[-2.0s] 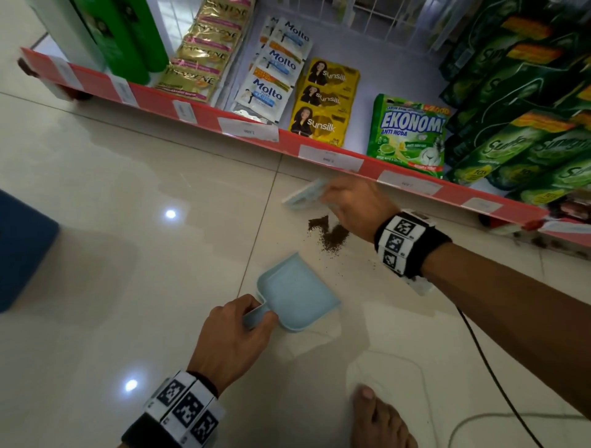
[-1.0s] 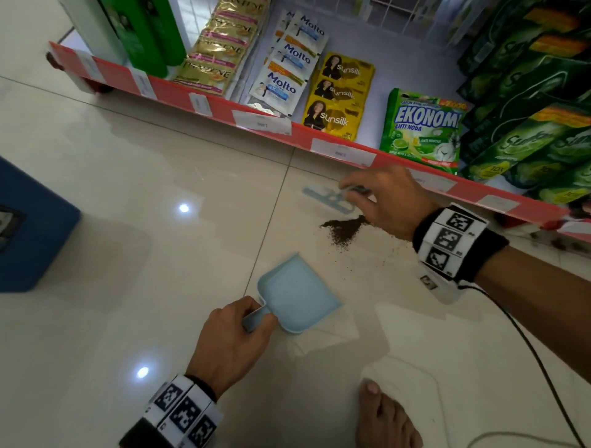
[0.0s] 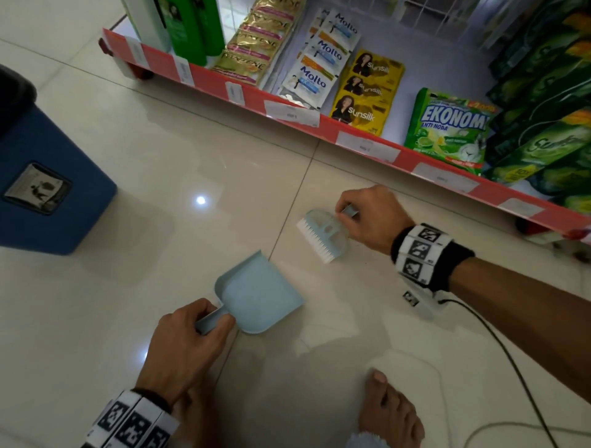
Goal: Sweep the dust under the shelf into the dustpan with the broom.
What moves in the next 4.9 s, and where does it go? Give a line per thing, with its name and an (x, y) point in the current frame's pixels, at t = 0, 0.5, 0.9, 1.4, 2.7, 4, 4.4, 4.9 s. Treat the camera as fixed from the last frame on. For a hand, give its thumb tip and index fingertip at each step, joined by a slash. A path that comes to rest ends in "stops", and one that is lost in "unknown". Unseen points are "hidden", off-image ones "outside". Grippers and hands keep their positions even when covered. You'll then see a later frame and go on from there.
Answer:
light blue dustpan: (257, 294) (246, 293) (284, 272) (317, 264) (330, 258) (320, 257) (307, 250) (299, 249)
small light blue hand broom: (325, 233) (305, 256) (359, 245) (398, 230) (435, 217) (412, 188) (379, 170) (360, 185)
left hand: (228, 317)/(210, 334) (218, 316)/(204, 332) (260, 289)/(238, 302) (293, 278)/(269, 289) (306, 271)/(285, 278) (298, 270)/(274, 280) (283, 264)/(260, 276) (276, 264)/(253, 276)
right hand: (340, 215)/(338, 215) (320, 236)/(319, 237) (379, 230)/(378, 227) (416, 218)/(415, 215) (447, 207)/(443, 211) (422, 194)/(417, 198) (389, 177)/(383, 176) (384, 186)/(371, 184)

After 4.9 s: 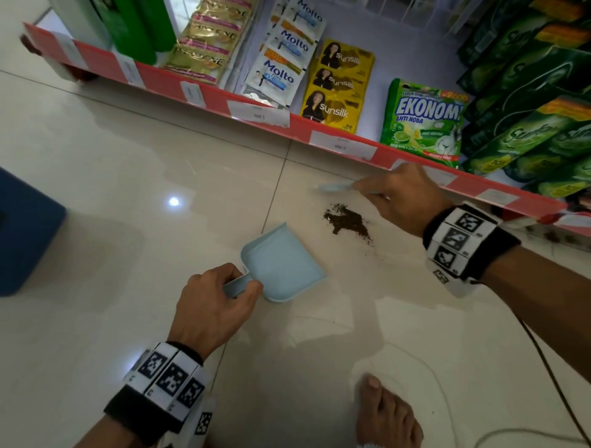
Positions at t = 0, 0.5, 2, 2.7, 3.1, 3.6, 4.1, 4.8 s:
light blue dustpan: (281, 263) (281, 264) (297, 268) (289, 268) (292, 268) (306, 266) stops
small light blue hand broom: (340, 188) (339, 208) (374, 229) (325, 215) (377, 208) (389, 213) (367, 212) (375, 215)
pile of brown dust: (347, 221) (347, 221) (355, 223) (366, 222) (366, 222) (366, 222) (366, 226) (366, 228)
left hand: (257, 284)/(233, 297) (257, 285)/(234, 298) (273, 287)/(246, 299) (261, 283)/(238, 300) (266, 287)/(242, 299) (280, 284)/(256, 299) stops
right hand: (364, 187)/(351, 186) (363, 213)/(348, 216) (389, 207)/(379, 205) (348, 194)/(345, 193) (405, 189)/(402, 189) (391, 210)/(389, 217) (377, 225)/(369, 221) (398, 228)/(387, 228)

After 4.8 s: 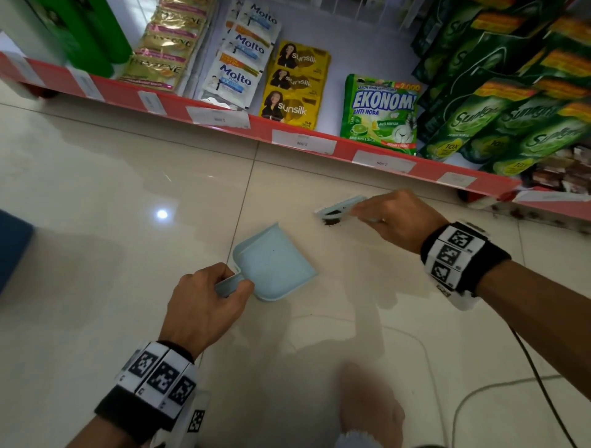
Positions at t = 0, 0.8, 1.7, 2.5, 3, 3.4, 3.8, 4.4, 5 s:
light blue dustpan: (272, 263) (278, 264) (289, 256) (291, 256) (291, 256) (291, 256) (288, 257) (291, 258) (274, 262)
small light blue hand broom: (341, 207) (358, 189) (360, 194) (369, 199) (361, 206) (345, 213) (353, 188) (344, 195) (346, 216)
pile of brown dust: (331, 220) (344, 216) stops
left hand: (246, 283)/(226, 298) (257, 283)/(239, 296) (268, 271)/(255, 283) (271, 272)/(259, 282) (272, 271)/(258, 283) (270, 272)/(258, 283) (267, 274)/(256, 284) (271, 274)/(258, 285) (254, 279)/(239, 295)
right hand: (364, 217)/(354, 218) (388, 198)/(373, 190) (367, 212)/(359, 203) (379, 205)/(370, 198) (373, 212)/(365, 206) (350, 220)/(348, 221) (365, 197)/(356, 187) (371, 210)/(355, 199) (384, 223)/(365, 218)

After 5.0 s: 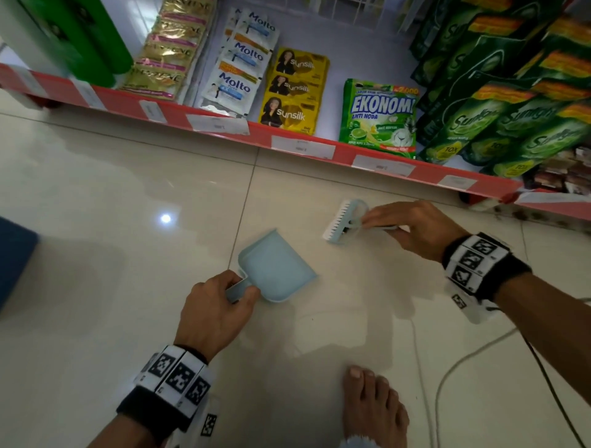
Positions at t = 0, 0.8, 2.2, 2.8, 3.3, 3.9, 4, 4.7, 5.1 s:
light blue dustpan: (275, 267) (296, 262) (332, 249) (326, 252) (326, 253) (325, 256) (324, 257) (293, 281) (288, 286)
small light blue hand broom: (346, 220) (366, 195) (352, 218) (338, 233) (336, 233) (340, 235) (344, 230) (336, 224) (305, 207)
pile of brown dust: (345, 229) (345, 229) (340, 235) (332, 239) (331, 242) (327, 245) (325, 246) (289, 269) (288, 274)
left hand: (255, 284)/(240, 300) (274, 278)/(262, 290) (323, 267)/(307, 281) (321, 269)/(304, 286) (319, 271)/(301, 288) (316, 273)/(302, 289) (315, 276)/(303, 292) (279, 300)/(268, 320) (270, 305)/(257, 323)
right hand: (384, 227)/(365, 222) (383, 203)/(370, 194) (365, 220)/(357, 216) (348, 239)/(340, 230) (351, 234)/(341, 227) (357, 221)/(350, 220) (367, 208)/(360, 208) (366, 240)/(348, 231) (336, 216)/(320, 207)

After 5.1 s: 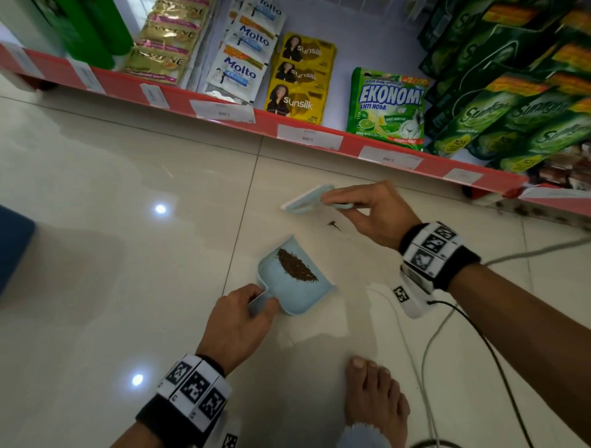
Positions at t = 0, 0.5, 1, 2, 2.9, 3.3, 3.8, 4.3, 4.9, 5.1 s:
light blue dustpan: (293, 278) (317, 266) (366, 264) (312, 269) (293, 279) (301, 275) (302, 274) (316, 271) (334, 268) (343, 263)
small light blue hand broom: (311, 199) (392, 207) (435, 220) (379, 190) (328, 224) (368, 244) (371, 224) (368, 210) (394, 220) (376, 229)
pile of brown dust: (295, 266) (319, 254) (371, 254) (315, 256) (297, 267) (304, 264) (306, 263) (320, 261) (337, 258) (345, 255)
left hand: (275, 296)/(261, 315) (300, 284)/(283, 301) (346, 277)/(329, 291) (293, 288)/(273, 306) (275, 297)/(254, 320) (279, 295)/(260, 314) (280, 293)/(261, 314) (295, 289)/(274, 307) (319, 279)/(300, 297) (330, 273)/(309, 289)
right hand: (342, 208)/(326, 199) (420, 219)/(410, 206) (445, 229)/(438, 230) (388, 195)/(382, 194) (360, 205)/(356, 212) (403, 218)/(397, 219) (397, 200)/(392, 198) (387, 223)/(378, 214) (409, 218)/(403, 213) (386, 234)/(385, 242)

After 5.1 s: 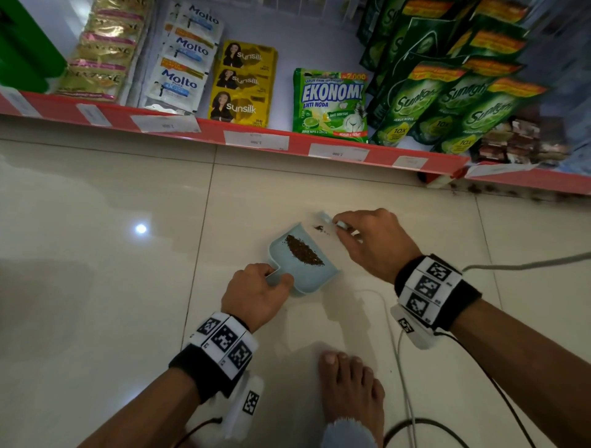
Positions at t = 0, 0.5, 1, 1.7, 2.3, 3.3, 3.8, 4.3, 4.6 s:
light blue dustpan: (302, 260) (303, 260) (300, 264) (294, 267) (289, 270) (285, 274) (286, 274) (281, 279) (257, 291)
small light blue hand broom: (331, 223) (322, 236) (318, 243) (313, 247) (308, 246) (312, 227) (319, 223) (292, 230) (246, 207)
pile of brown dust: (304, 251) (304, 250) (299, 253) (294, 258) (289, 261) (286, 264) (287, 265) (281, 270) (258, 281)
left hand: (291, 271)/(271, 289) (290, 271)/(277, 290) (286, 275)/(271, 295) (281, 279)/(264, 296) (277, 283)/(258, 301) (272, 286)/(254, 304) (272, 286)/(255, 305) (269, 294)/(257, 317) (241, 316)/(228, 337)
right hand: (340, 226)/(341, 234) (332, 229)/(329, 232) (329, 232)/(323, 233) (321, 232)/(317, 237) (317, 236)/(313, 240) (322, 226)/(317, 225) (330, 221)/(323, 217) (301, 220)/(295, 220) (269, 209)/(256, 202)

